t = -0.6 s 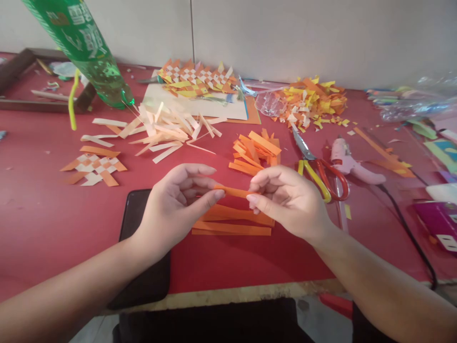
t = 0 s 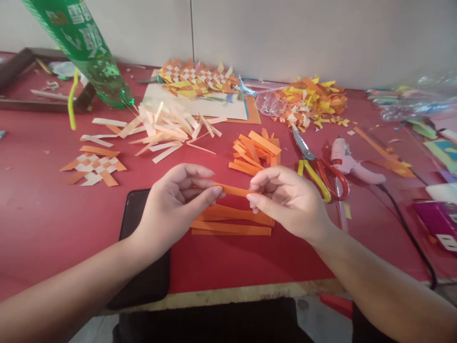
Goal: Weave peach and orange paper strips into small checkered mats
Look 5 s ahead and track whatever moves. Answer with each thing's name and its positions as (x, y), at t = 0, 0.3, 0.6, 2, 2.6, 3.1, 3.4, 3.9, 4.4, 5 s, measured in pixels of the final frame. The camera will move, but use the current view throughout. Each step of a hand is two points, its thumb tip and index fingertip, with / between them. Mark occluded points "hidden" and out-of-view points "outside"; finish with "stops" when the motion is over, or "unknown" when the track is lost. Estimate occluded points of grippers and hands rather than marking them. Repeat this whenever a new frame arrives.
orange paper strip: hidden hidden hidden (235, 214) (239, 197) (245, 224) (243, 206) (233, 204) (237, 204) (235, 196)
left hand: (223, 186)/(210, 178) (220, 183)/(208, 177) (219, 184)/(207, 177) (209, 177)/(208, 178) (227, 196)/(221, 191) (220, 183)/(213, 182) (223, 187)/(215, 187) (231, 215)/(234, 192) (232, 204)/(219, 189) (231, 201)/(218, 186)
right hand: (249, 197)/(254, 188) (249, 196)/(254, 186) (249, 192)/(256, 185) (236, 217)/(244, 217) (244, 202)/(247, 204) (256, 218)/(237, 222) (249, 217)/(253, 226) (243, 206)/(255, 204) (243, 203)/(253, 198) (248, 195)/(256, 194)

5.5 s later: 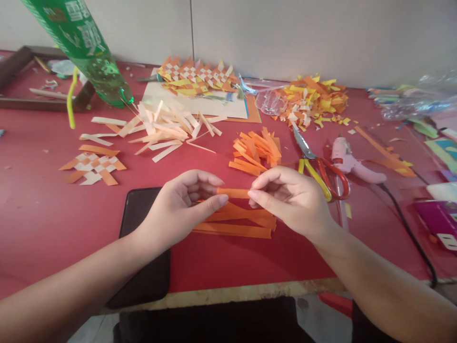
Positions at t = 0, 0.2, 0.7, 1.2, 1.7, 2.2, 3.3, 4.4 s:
orange paper strip: (236, 193) (236, 193) (235, 193) (237, 189) (238, 191) (273, 142) hidden hidden
orange paper strip: hidden hidden hidden hidden hidden (232, 216) (238, 220) (236, 201)
left hand: (231, 196)/(219, 186) (230, 193)/(218, 184) (227, 191)/(220, 189) (224, 188)/(215, 187) (223, 188)/(215, 190) (218, 182)/(214, 184) (225, 193)/(216, 179) (231, 199)/(218, 178)
right hand: (249, 194)/(256, 191) (248, 193)/(256, 191) (246, 193)/(256, 190) (252, 190)/(257, 186) (255, 192)/(258, 190) (283, 157)/(281, 156) (249, 222)/(233, 225) (242, 205)/(254, 197)

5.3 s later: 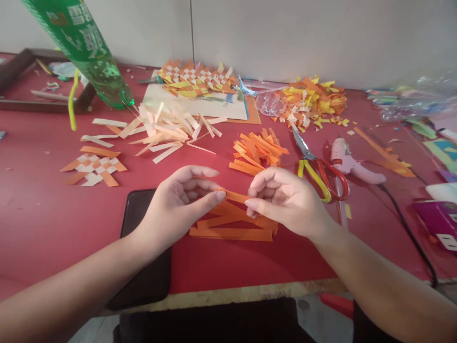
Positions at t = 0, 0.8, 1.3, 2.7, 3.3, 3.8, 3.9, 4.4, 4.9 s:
orange paper strip: hidden hidden (234, 218) (236, 205) (246, 226) (238, 204) stops
left hand: (226, 191)/(214, 178) (219, 184)/(208, 177) (218, 183)/(209, 179) (231, 202)/(227, 198) (223, 192)/(218, 183) (233, 207)/(232, 185) (232, 207)/(230, 181) (234, 203)/(232, 198) (230, 197)/(230, 194)
right hand: (247, 201)/(255, 192) (250, 193)/(258, 187) (249, 192)/(265, 191) (243, 204)/(241, 211) (254, 224)/(237, 229) (245, 210)/(260, 204) (244, 208)/(258, 201) (241, 211)/(256, 202) (243, 208)/(255, 198)

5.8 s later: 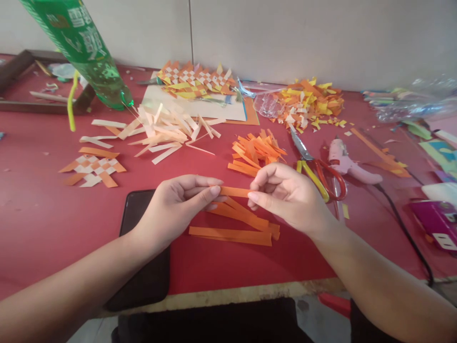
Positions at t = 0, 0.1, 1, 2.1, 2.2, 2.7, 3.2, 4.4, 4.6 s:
orange paper strip: (235, 191) (235, 192) (262, 156) stops
orange paper strip: hidden hidden hidden (236, 217) (238, 218) (235, 204) (234, 205) (234, 188) (235, 189)
left hand: (223, 186)/(221, 185) (222, 186)/(220, 186) (212, 174)/(213, 185) (222, 190)/(207, 163) (221, 188)/(206, 161) (225, 195)/(230, 181) (230, 200)/(224, 183) (220, 183)/(210, 183) (220, 184)/(210, 185)
right hand: (248, 193)/(259, 189) (247, 193)/(259, 189) (246, 197)/(248, 196) (250, 219)/(234, 227) (247, 227)/(235, 229) (240, 220)/(252, 214) (238, 217)/(248, 209) (249, 192)/(261, 190) (250, 188)/(254, 181)

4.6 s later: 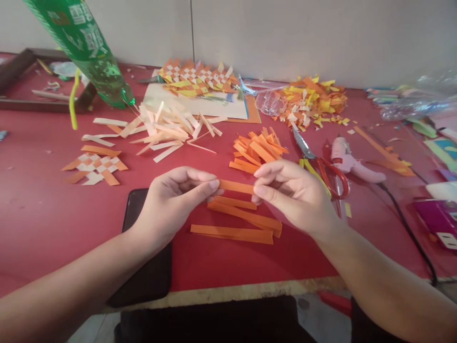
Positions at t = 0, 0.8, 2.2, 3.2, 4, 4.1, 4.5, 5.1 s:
orange paper strip: (233, 202) (227, 204) (255, 215) (239, 209) (237, 197) (237, 194) (237, 186) (255, 158)
left hand: (221, 182)/(212, 184) (213, 175)/(212, 173) (224, 184)/(216, 174) (231, 195)/(233, 188) (228, 189)/(224, 188) (226, 186)/(222, 185) (222, 185)/(219, 183) (219, 176)/(210, 170)
right hand: (252, 187)/(256, 179) (240, 205)/(240, 204) (246, 226)/(233, 224) (241, 225)/(247, 232) (239, 207)/(249, 195) (243, 202)/(251, 191) (248, 190)/(260, 184) (268, 165)/(264, 165)

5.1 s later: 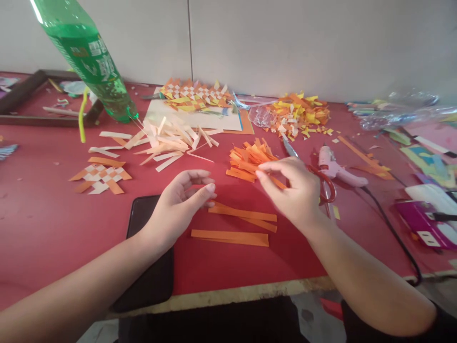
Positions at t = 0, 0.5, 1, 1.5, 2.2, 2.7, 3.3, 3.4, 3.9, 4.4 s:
pile of folded orange paper strips: (252, 158) (249, 159) (246, 144) stops
orange paper strip: (244, 213) (244, 213) (244, 213) (244, 213) (244, 213) (230, 211) (229, 211) (229, 211) (229, 211) (229, 203)
left hand: (217, 183)/(209, 178) (214, 182)/(212, 182) (213, 182)/(212, 182) (212, 182)/(213, 183) (213, 184)/(214, 188) (218, 215)/(228, 203) (217, 213)/(227, 204) (218, 214)/(227, 205) (215, 209)/(227, 199) (218, 189)/(207, 179)
right hand: (261, 172)/(258, 173) (241, 178)/(253, 150) (241, 154)/(250, 127) (245, 156)/(251, 123) (244, 188)/(248, 182) (232, 210)/(231, 215) (234, 212)/(233, 215) (234, 211)/(231, 213) (234, 211)/(234, 212) (245, 209)/(232, 203)

